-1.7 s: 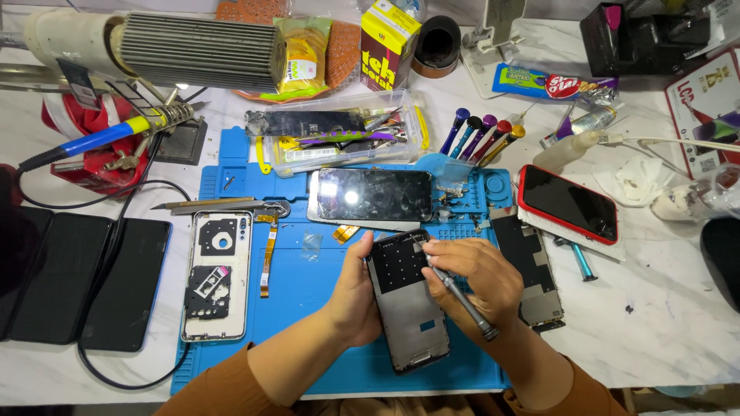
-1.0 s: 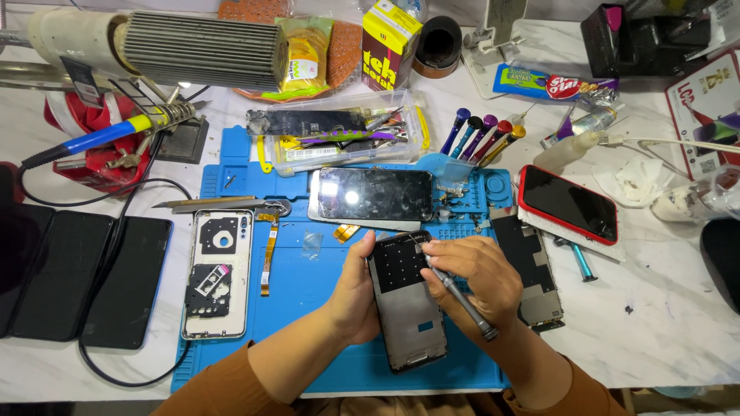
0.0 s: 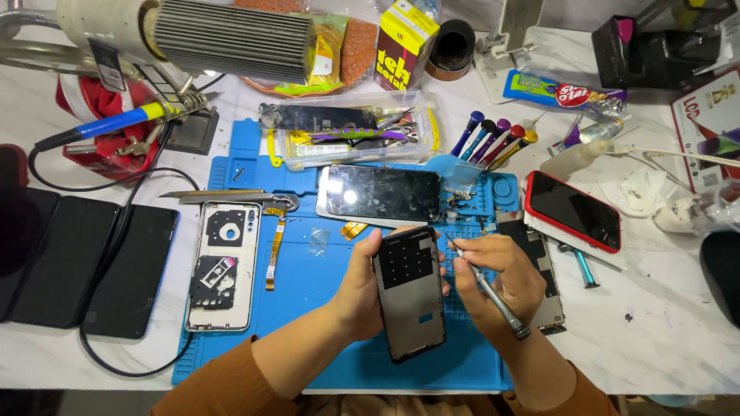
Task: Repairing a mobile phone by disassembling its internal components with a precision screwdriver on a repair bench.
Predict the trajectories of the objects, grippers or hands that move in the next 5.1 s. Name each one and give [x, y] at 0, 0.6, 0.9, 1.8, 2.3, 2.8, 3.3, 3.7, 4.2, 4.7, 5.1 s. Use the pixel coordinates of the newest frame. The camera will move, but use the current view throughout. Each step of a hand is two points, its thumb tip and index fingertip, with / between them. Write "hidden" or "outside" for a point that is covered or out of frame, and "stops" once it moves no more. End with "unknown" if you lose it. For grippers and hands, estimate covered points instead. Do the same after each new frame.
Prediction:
black and grey phone mid-frame: [409, 294] [414, 297] [413, 297] [410, 289] [392, 266] [379, 255] [367, 244] [365, 243] [365, 242] [368, 244] [377, 252]
silver precision screwdriver: [491, 295] [489, 299] [488, 299] [494, 303] [472, 293] stops
left hand: [380, 229]/[438, 237] [387, 234]/[437, 241] [386, 233]/[437, 240] [377, 227]/[435, 233] [347, 218]/[403, 205] [321, 207]/[379, 196] [297, 199]/[356, 182] [296, 198]/[354, 182] [295, 198]/[353, 180] [299, 200]/[360, 187] [316, 204]/[375, 189]
right hand: [458, 258]/[466, 261] [453, 265]/[460, 263] [453, 267]/[461, 264] [461, 265]/[465, 268] [431, 261]/[438, 266] [433, 267]/[437, 270] stops

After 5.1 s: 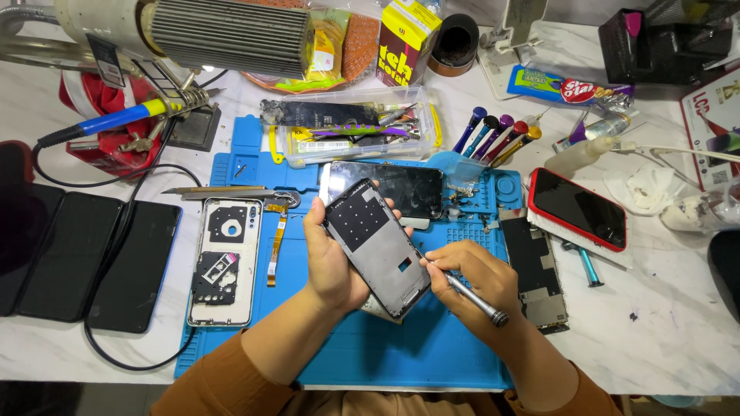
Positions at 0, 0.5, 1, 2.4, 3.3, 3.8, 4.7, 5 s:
black and grey phone mid-frame: [377, 248] [390, 261] [400, 275] [405, 286] [407, 287] [412, 297] [411, 307] [410, 308]
silver precision screwdriver: [467, 292] [468, 295] [475, 296] [483, 297] [481, 297] [481, 318] [436, 311] [437, 311]
left hand: [316, 199]/[376, 185] [340, 205]/[399, 199] [365, 218]/[419, 214] [379, 225]/[434, 228] [381, 225]/[436, 228] [376, 216]/[446, 242] [396, 230]/[435, 260] [394, 231]/[439, 261]
right hand: [429, 266]/[435, 266] [432, 265]/[435, 267] [433, 261]/[440, 269] [443, 262]/[452, 266] [444, 260]/[451, 265] [450, 291]/[455, 286] [416, 292]/[416, 290] [415, 295]/[415, 290]

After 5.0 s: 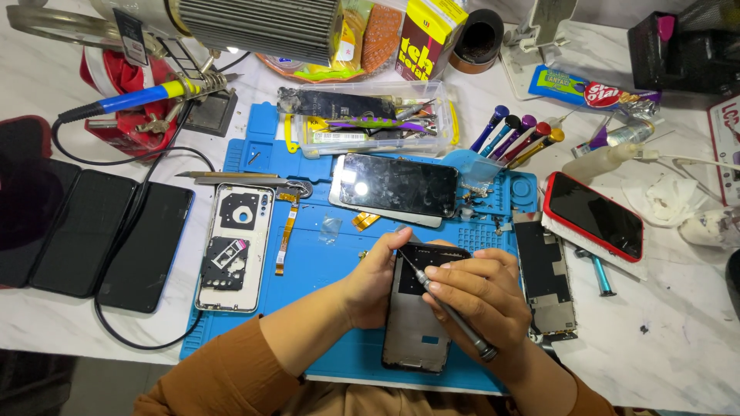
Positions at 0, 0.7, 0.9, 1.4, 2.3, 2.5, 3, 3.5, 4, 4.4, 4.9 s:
black and grey phone mid-frame: [421, 307] [419, 306] [418, 304] [419, 307] [419, 308] [418, 304] [417, 307] [417, 301] [415, 286] [413, 284] [409, 274]
silver precision screwdriver: [451, 312] [453, 317] [451, 318] [456, 325] [454, 322] [448, 326] [448, 324] [447, 327] [442, 336] stops
left hand: [409, 228]/[453, 261] [409, 223]/[446, 266] [407, 218]/[451, 252] [407, 220]/[452, 259] [413, 225]/[454, 260] [406, 218]/[449, 249] [407, 224]/[448, 264] [404, 217]/[451, 249] [393, 206]/[451, 237] [387, 200]/[440, 228] [378, 195]/[442, 223]
right hand: [428, 295]/[430, 289] [427, 299]/[427, 293] [426, 303]/[425, 300] [428, 307]/[429, 305] [428, 306]/[430, 303] [423, 311]/[423, 311] [424, 307]/[425, 304] [422, 311]/[422, 311] [415, 323]/[420, 329] stops

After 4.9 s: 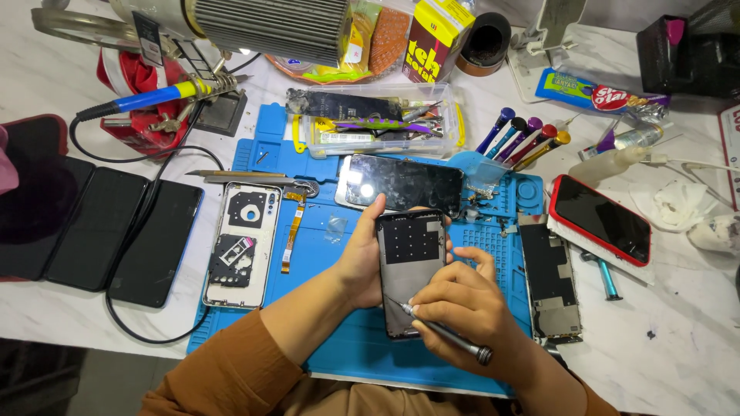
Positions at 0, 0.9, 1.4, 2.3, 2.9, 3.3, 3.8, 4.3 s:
black and grey phone mid-frame: [414, 274] [403, 255] [405, 255] [384, 233] [390, 239] [394, 246] [408, 265] [417, 296]
silver precision screwdriver: [442, 330] [432, 338] [433, 339] [454, 253] [461, 270] hidden hidden hidden
left hand: [384, 195]/[447, 223] [377, 187]/[430, 204] [379, 187]/[430, 205] [330, 180]/[394, 171] [338, 180]/[401, 174] [343, 184]/[411, 182] [380, 190]/[426, 215] [421, 214]/[468, 247]
right hand: [414, 322]/[421, 323] [401, 330]/[405, 330] [402, 333]/[409, 333] [458, 255]/[459, 252] [442, 257]/[438, 262] [438, 254]/[440, 273] [442, 256]/[463, 283] [460, 242]/[466, 268]

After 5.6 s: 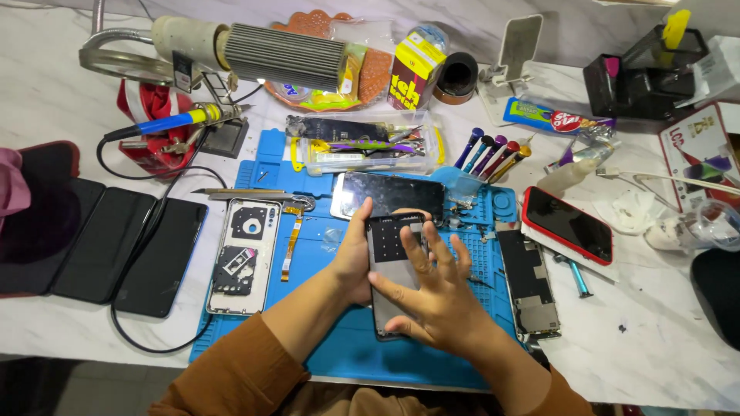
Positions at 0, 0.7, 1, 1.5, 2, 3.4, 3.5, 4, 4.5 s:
black and grey phone mid-frame: [400, 275] [380, 257] [379, 253] [360, 227] [345, 217] [355, 223] [359, 226] [374, 239] [382, 248]
left hand: [370, 198]/[427, 218] [333, 184]/[401, 191] [332, 183]/[396, 188] [293, 179]/[359, 177] [275, 185]/[341, 175] [293, 179]/[357, 183] [299, 180]/[365, 185] [322, 187]/[384, 197] [335, 189]/[389, 193]
right hand: [384, 331]/[370, 279] [407, 300]/[400, 297] [376, 333]/[367, 297] [387, 323]/[384, 296] [395, 303]/[385, 279] [406, 279]/[405, 242] stops

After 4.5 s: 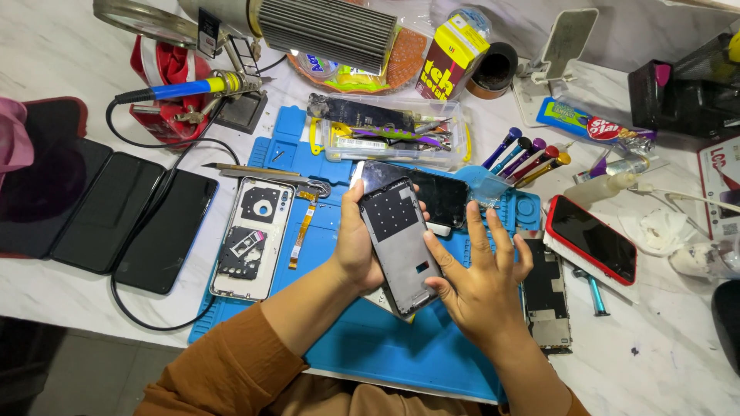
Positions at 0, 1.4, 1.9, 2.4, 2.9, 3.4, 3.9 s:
black and grey phone mid-frame: [402, 246] hidden hidden hidden [410, 276] stops

